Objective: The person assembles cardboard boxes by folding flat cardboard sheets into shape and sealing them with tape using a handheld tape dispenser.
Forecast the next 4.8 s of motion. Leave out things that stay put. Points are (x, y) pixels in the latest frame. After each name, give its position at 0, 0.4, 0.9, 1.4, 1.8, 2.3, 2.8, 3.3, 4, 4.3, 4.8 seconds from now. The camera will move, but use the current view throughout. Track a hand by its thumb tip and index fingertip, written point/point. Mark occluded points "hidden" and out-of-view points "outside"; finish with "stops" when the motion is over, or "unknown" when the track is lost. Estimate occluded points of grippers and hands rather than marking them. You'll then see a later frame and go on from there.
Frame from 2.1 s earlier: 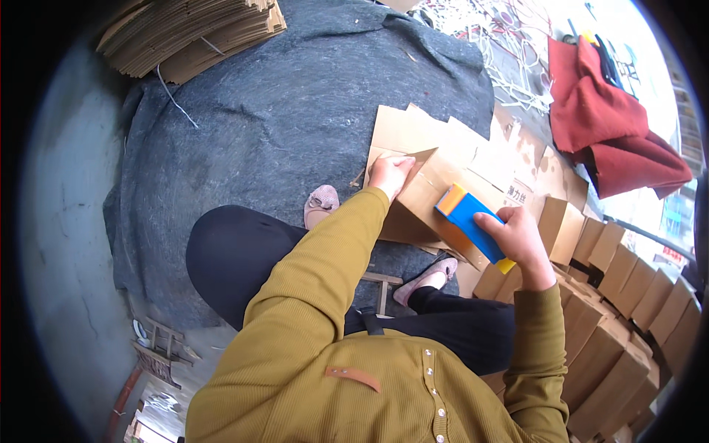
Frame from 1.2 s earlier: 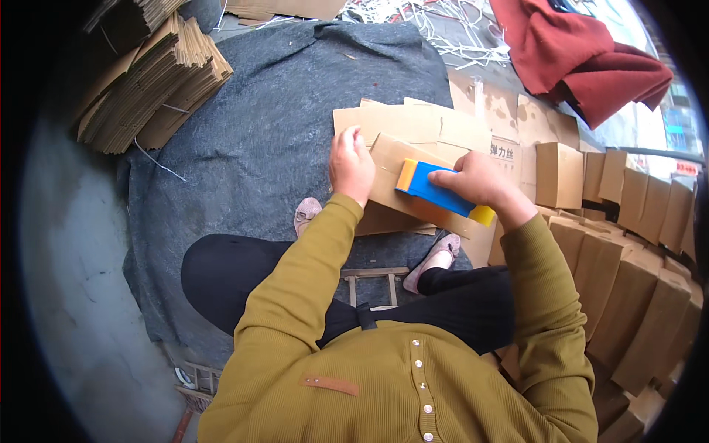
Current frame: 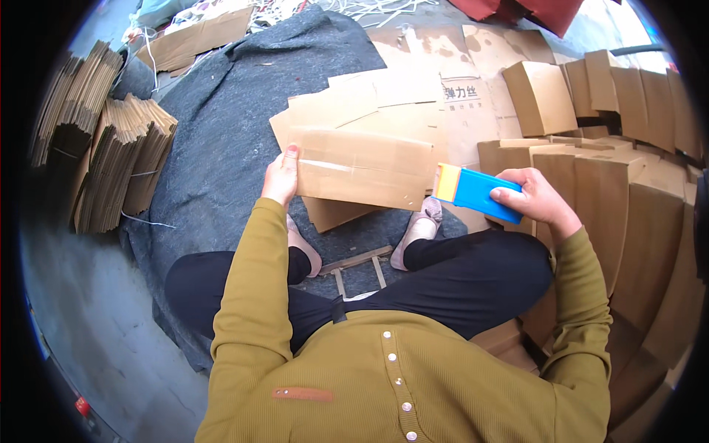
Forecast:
blue and yellow tape dispenser: (476, 192) (492, 197) (504, 200) (496, 196) (497, 195) (482, 190) (468, 188) (497, 199) (463, 182) (487, 177) (499, 156)
left hand: (295, 142)/(300, 152) (292, 143)/(296, 151) (291, 148)/(288, 152) (336, 157)/(334, 129) (362, 176)/(336, 129) (362, 181)/(337, 129) (429, 196)/(423, 148) unknown
right hand: (495, 196)/(495, 195) (509, 200)/(505, 196) (527, 202)/(519, 198) (515, 198)/(512, 196) (516, 197)/(513, 198) (497, 190)/(496, 190) (482, 188)/(480, 184) (509, 200)/(506, 199) (423, 177)/(427, 166) (434, 156)/(442, 161) (429, 148)/(446, 145)

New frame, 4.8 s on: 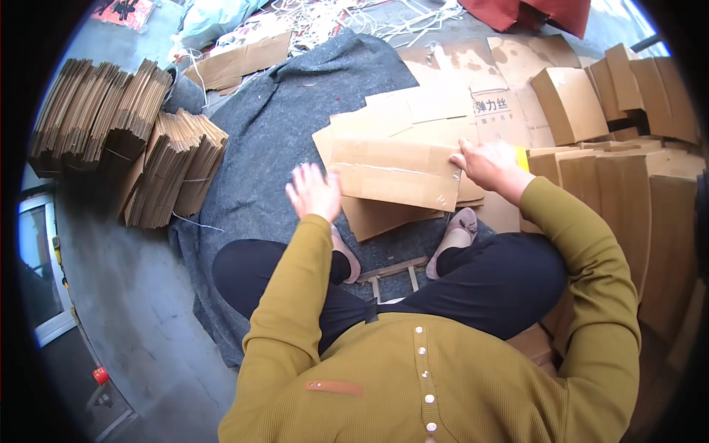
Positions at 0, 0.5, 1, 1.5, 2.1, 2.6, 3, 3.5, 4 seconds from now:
blue and yellow tape dispenser: (520, 161) (463, 214) (524, 146) (464, 205) (466, 206) (464, 186) (441, 179) (474, 181) (432, 190)
brown cardboard box: (394, 173) (395, 173) (500, 57) (537, 93) (543, 104) stops
brown cardboard box: (379, 215) (379, 215) (379, 215) (379, 215) (379, 215) (376, 173) (370, 167) (376, 172) (394, 175)
left hand: (334, 177)/(311, 162) (337, 157)/(341, 166) (420, 34)/(415, 20) (504, 90)/(490, 85) (501, 113)/(491, 117) (347, 211)/(331, 201) (346, 207)/(347, 210) (376, 202)/(366, 185) (404, 183)/(394, 170)
right hand: (450, 157)/(469, 154) (447, 183)/(464, 193) (524, 137)/(549, 125) (471, 202)/(471, 200) (475, 204)/(476, 203) (465, 199)/(467, 200) (441, 189)/(455, 189) (478, 180)/(470, 163) (398, 172)/(422, 169)

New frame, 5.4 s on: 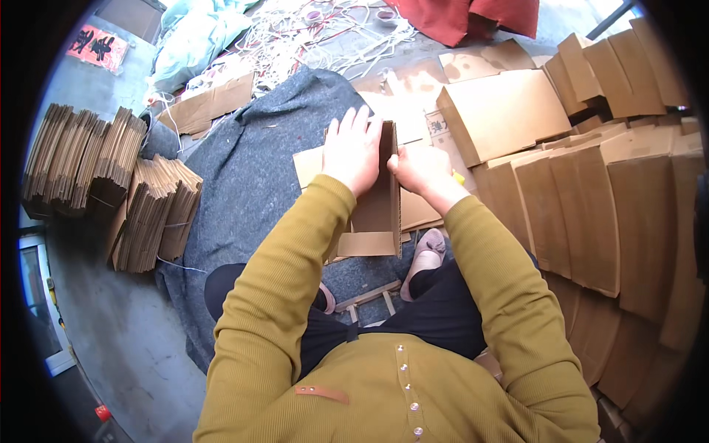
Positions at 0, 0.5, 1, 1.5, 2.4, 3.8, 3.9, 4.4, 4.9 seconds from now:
blue and yellow tape dispenser: (458, 178) (463, 178) (438, 170) (442, 193) (401, 162) (408, 157) (403, 167) (420, 148) (430, 151)
brown cardboard box: (371, 205) (373, 196) (364, 197) (361, 190) (364, 196) (359, 200) (359, 200) (359, 200) (367, 190)
left hand: (364, 155)/(371, 134) (353, 171)/(353, 144) (380, 210)/(344, 182) (384, 217)/(355, 187) unknown
right hand: (394, 159)/(403, 164) (400, 155)/(410, 164) (361, 158)/(383, 138) (369, 184)/(386, 146) (374, 162)/(382, 137) (419, 150)/(421, 147) (414, 161)/(422, 160) (424, 139)/(441, 143) (435, 143)/(449, 148)

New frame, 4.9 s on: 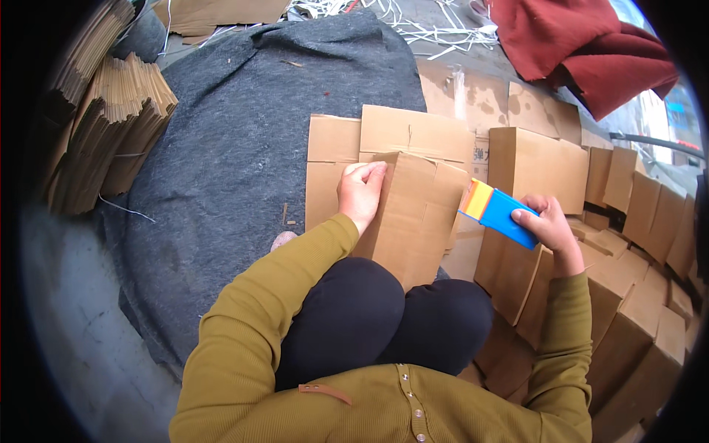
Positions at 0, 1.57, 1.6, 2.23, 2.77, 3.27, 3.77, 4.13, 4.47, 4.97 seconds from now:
blue and yellow tape dispenser: (501, 214) (528, 229) (530, 230) (481, 209) (459, 199) (535, 302) (472, 344) (460, 292) (455, 278) (456, 276)
brown cardboard box: (412, 216) (405, 221) (405, 220) (397, 217) (391, 213) (416, 213) (416, 213) (416, 213) (405, 211) (410, 206)
left hand: (383, 168)/(382, 165) (430, 162)/(422, 164) (430, 162)/(422, 164) (425, 162)/(419, 164) (389, 119)/(378, 106) (510, 287)/(510, 282) (369, 308)/(373, 307) (349, 234)/(347, 240) (358, 231)/(356, 233) (364, 234)/(354, 221)
right hand: (515, 215)/(518, 220) (538, 233)/(537, 232) (542, 235)/(541, 233) (448, 199)/(450, 201) (462, 198)/(470, 198) (563, 312)/(554, 280) (482, 352)/(480, 338) (469, 299)/(471, 287) (463, 282)/(464, 275) (464, 278)/(468, 277)

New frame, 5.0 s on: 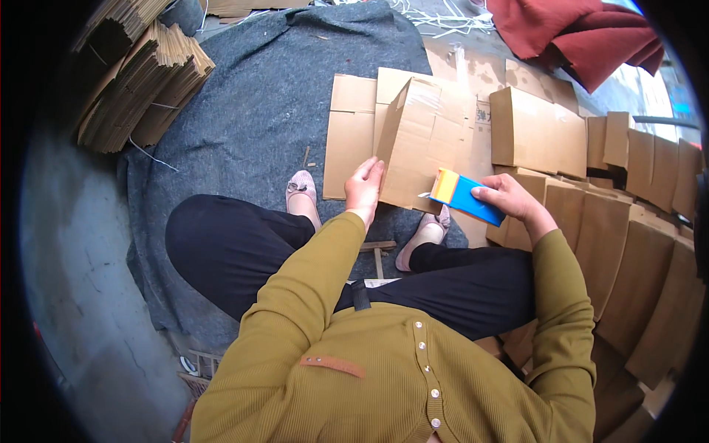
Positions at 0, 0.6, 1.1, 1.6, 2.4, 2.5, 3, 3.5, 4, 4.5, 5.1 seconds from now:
blue and yellow tape dispenser: (466, 196) (464, 196) (501, 215) (497, 210) (504, 209) (498, 207) (453, 201) (456, 220) (431, 247) (505, 193) (508, 193)
brown cardboard box: (421, 144) (423, 142) (423, 145) (426, 146) (424, 146) (424, 147) (426, 146) (426, 143) (413, 151) (431, 153) (437, 146)
left hand: (380, 165)/(371, 160) (407, 212)/(417, 206) (401, 210)/(413, 206) (403, 209)/(412, 198) (401, 208)/(412, 208) (401, 208)/(412, 208) (403, 210)/(414, 208) (412, 209)/(417, 206) (428, 113)/(394, 78) (395, 99)/(368, 111) (474, 146)/(484, 166)
right hand: (474, 192)/(478, 201) (469, 191)/(473, 197) (506, 214)/(509, 219) (501, 210)/(510, 214) (505, 208)/(517, 210) (497, 205)/(510, 205) (450, 194)/(461, 192) (418, 224)/(419, 211) (413, 232)/(417, 226) (506, 186)/(512, 187) (527, 197)/(520, 175)

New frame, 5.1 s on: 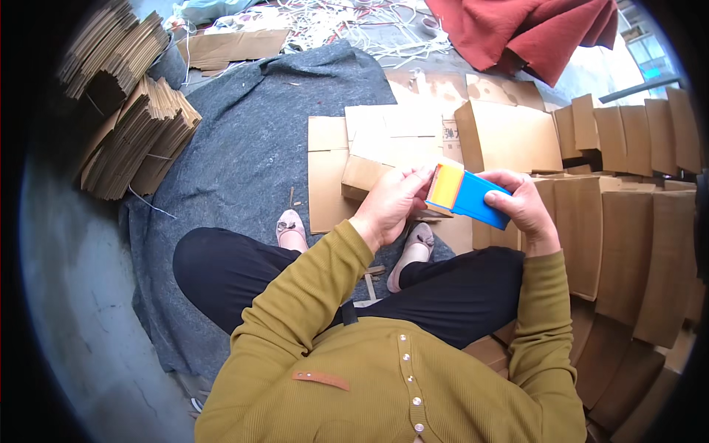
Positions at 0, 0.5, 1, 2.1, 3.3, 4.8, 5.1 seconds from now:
blue and yellow tape dispenser: (469, 196) (465, 226) (427, 170) (414, 174) (413, 174) (489, 207) (475, 204)
brown cardboard box: (390, 161) (390, 161) (390, 161) (365, 168) (378, 171) (437, 164) (449, 164)
left hand: (426, 160)/(441, 177) (371, 182)/(375, 189) (337, 140)/(333, 146) (340, 151)/(338, 156) (374, 156)/(349, 147) (369, 153)/(350, 129) (382, 158)/(376, 131)
right hand: (485, 196)/(478, 178) (479, 233)/(474, 229) (428, 157)/(442, 168) (410, 163)/(435, 169) (408, 163)/(433, 168) (499, 207)/(503, 211) (485, 204)/(488, 206)

